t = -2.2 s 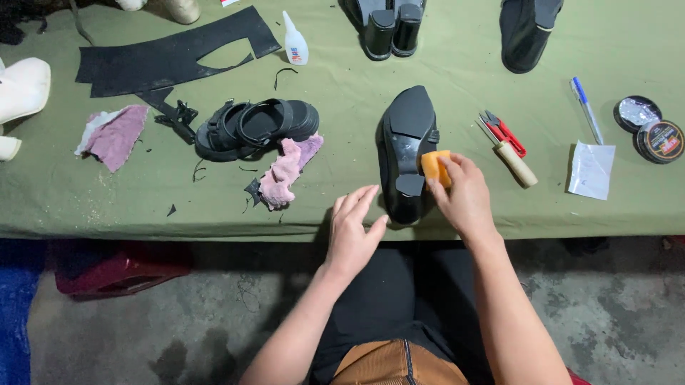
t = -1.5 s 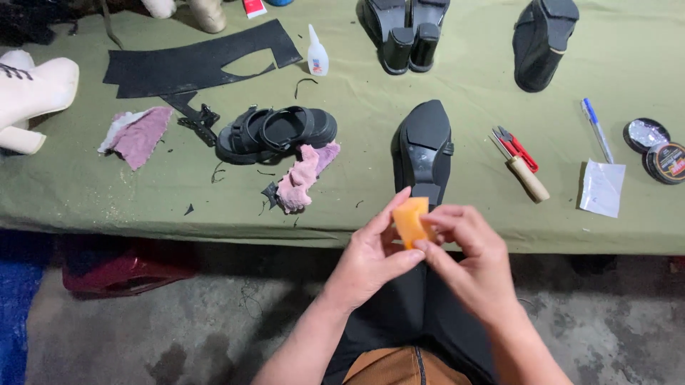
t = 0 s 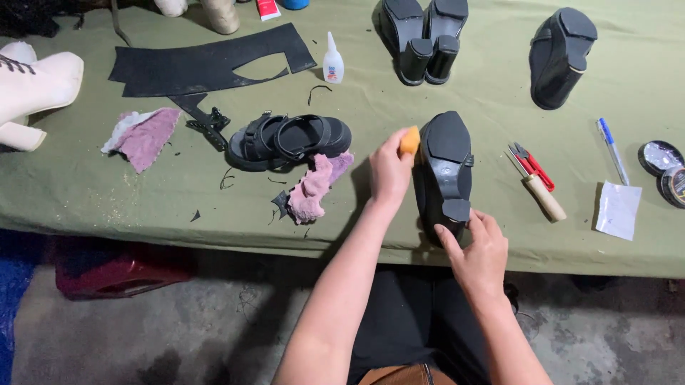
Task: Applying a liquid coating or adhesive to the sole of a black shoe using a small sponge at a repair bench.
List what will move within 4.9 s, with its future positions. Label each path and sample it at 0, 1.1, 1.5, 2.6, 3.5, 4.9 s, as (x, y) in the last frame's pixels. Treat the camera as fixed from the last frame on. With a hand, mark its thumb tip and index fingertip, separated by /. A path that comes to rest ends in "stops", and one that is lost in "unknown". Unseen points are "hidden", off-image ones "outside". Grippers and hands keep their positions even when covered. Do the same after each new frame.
small orange sponge: (410, 141) (396, 174) (416, 115) (417, 177) (421, 206) (425, 199)
left hand: (408, 151)/(407, 130) (389, 181)/(395, 161) (410, 122)/(411, 99) (413, 185)/(414, 159) (413, 213)/(423, 191) (416, 213)/(408, 180)
right hand: (438, 228)/(464, 210) (438, 227)/(465, 212) (440, 228)/(467, 212) (441, 230)/(471, 211) (440, 236)/(470, 212) (491, 257)/(514, 234)

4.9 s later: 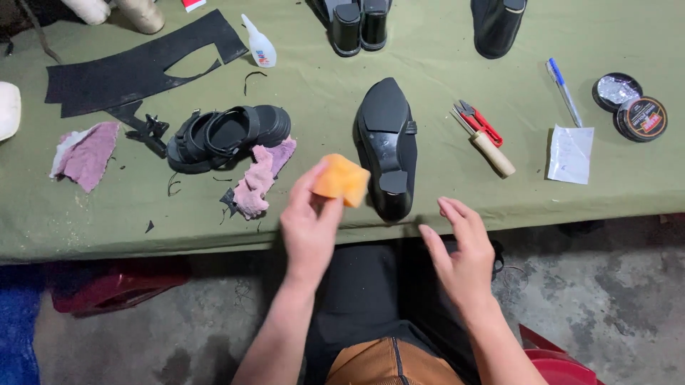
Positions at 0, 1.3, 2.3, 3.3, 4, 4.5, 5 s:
small orange sponge: (342, 180) (457, 145) (408, 146) (400, 141) (440, 105) (416, 106) (427, 109)
left hand: (336, 195)/(320, 163) (397, 202)/(382, 155) (393, 198)/(400, 180) stops
right hand: (422, 228)/(439, 201) (462, 147)/(469, 136) (410, 150)/(412, 134) (412, 152)/(403, 143) (444, 111)/(440, 96) (420, 105)/(418, 99) (433, 109)/(429, 104)

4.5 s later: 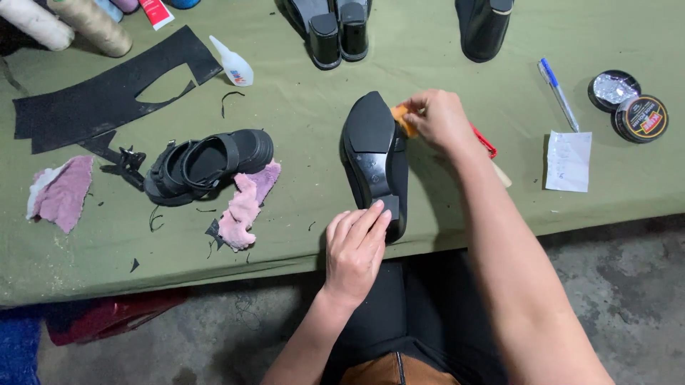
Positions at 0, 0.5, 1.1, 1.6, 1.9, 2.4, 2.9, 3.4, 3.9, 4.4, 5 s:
small orange sponge: (404, 119) (415, 123) (399, 162) (412, 182) (375, 169) (402, 168) (410, 178) (407, 200) (408, 197) (417, 180) (356, 170)
right hand: (408, 118)/(405, 111) (421, 123)/(417, 118) (404, 169)/(404, 158) (423, 190)/(415, 182) (390, 175)/(377, 168) (418, 175)/(407, 171) (425, 187)/(414, 176) (418, 209)/(408, 200) (417, 208)/(406, 193) (436, 190)/(419, 174) (373, 168)/(358, 167)

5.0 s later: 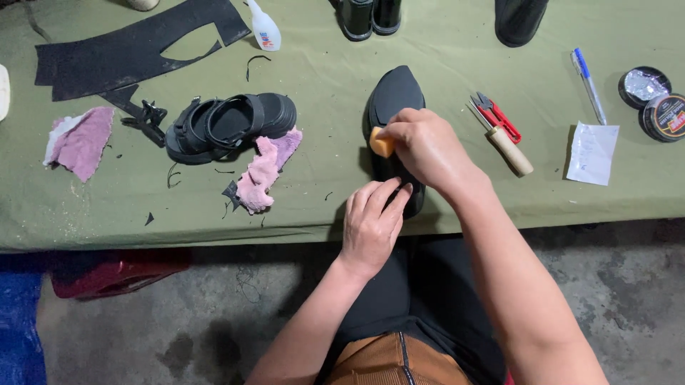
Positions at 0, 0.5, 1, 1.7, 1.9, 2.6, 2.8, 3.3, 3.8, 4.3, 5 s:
small orange sponge: (381, 141) (408, 146) (466, 103) (428, 139) (423, 165) (368, 149) (331, 145) (383, 168) (452, 141) (454, 145) (458, 151)
left hand: (399, 201)/(412, 186) (398, 203)/(411, 187) (398, 204)/(411, 187) (399, 204)/(412, 186) (397, 205)/(410, 187) (395, 207)/(405, 189) (393, 208)/(403, 190) (399, 213)/(405, 190) stops
right hand: (398, 141)/(383, 138) (414, 159)/(404, 140) (464, 111)/(464, 88) (428, 153)/(435, 127) (437, 170)/(433, 159) (419, 129)/(405, 119) (381, 121)/(368, 117) (431, 151)/(417, 144) (453, 136)/(467, 112) (409, 130)/(406, 105) (395, 122)/(397, 108)

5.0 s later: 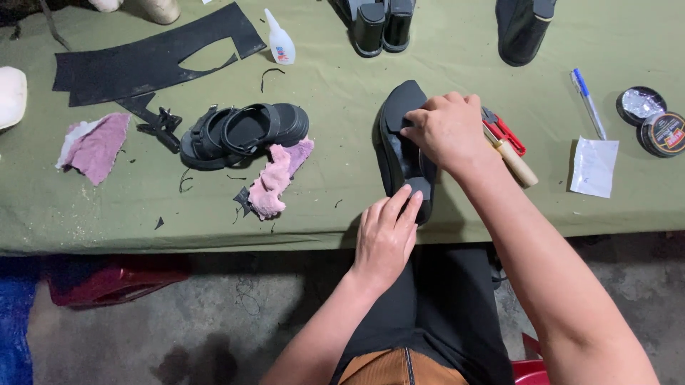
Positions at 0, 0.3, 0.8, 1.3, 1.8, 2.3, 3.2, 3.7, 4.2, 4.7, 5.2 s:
small orange sponge: (483, 152) (487, 154) (487, 154) (487, 154) (487, 154) (489, 143) (465, 109) (466, 149) (465, 158) (464, 174) (485, 125)
right hand: (407, 132)/(409, 119) (408, 129)/(408, 125) (399, 127)/(401, 109) (399, 132)/(399, 114) (458, 131)/(466, 112) (469, 143)/(471, 138) (438, 115)/(445, 113) (433, 162)/(436, 154) (436, 173)/(436, 156) (437, 178)/(437, 167) (444, 123)/(449, 111)

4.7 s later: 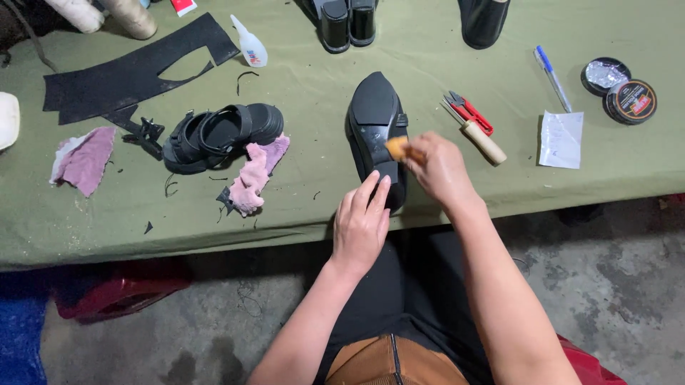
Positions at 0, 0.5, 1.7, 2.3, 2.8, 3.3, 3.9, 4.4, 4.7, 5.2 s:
small orange sponge: (397, 148) (414, 101) (403, 158) (391, 141) (392, 141) (413, 132) (406, 160) (382, 213) (375, 199) (365, 199)
left hand: (384, 206)/(387, 180) (385, 209)/(389, 179) (384, 208)/(388, 178) (383, 212)/(388, 180) (381, 210)/(386, 180) (380, 202)/(384, 177) (373, 186)/(381, 172) (365, 177)/(381, 173) (367, 177)/(380, 182) (361, 175)/(381, 180)
right hand: (406, 162)/(404, 152) (408, 109)/(412, 97) (413, 168)/(408, 166) (403, 146)/(393, 135) (411, 142)/(395, 141) (438, 148)/(434, 135) (429, 183)/(425, 172) (402, 230)/(398, 216) (392, 213)/(389, 203) (382, 212)/(379, 209)

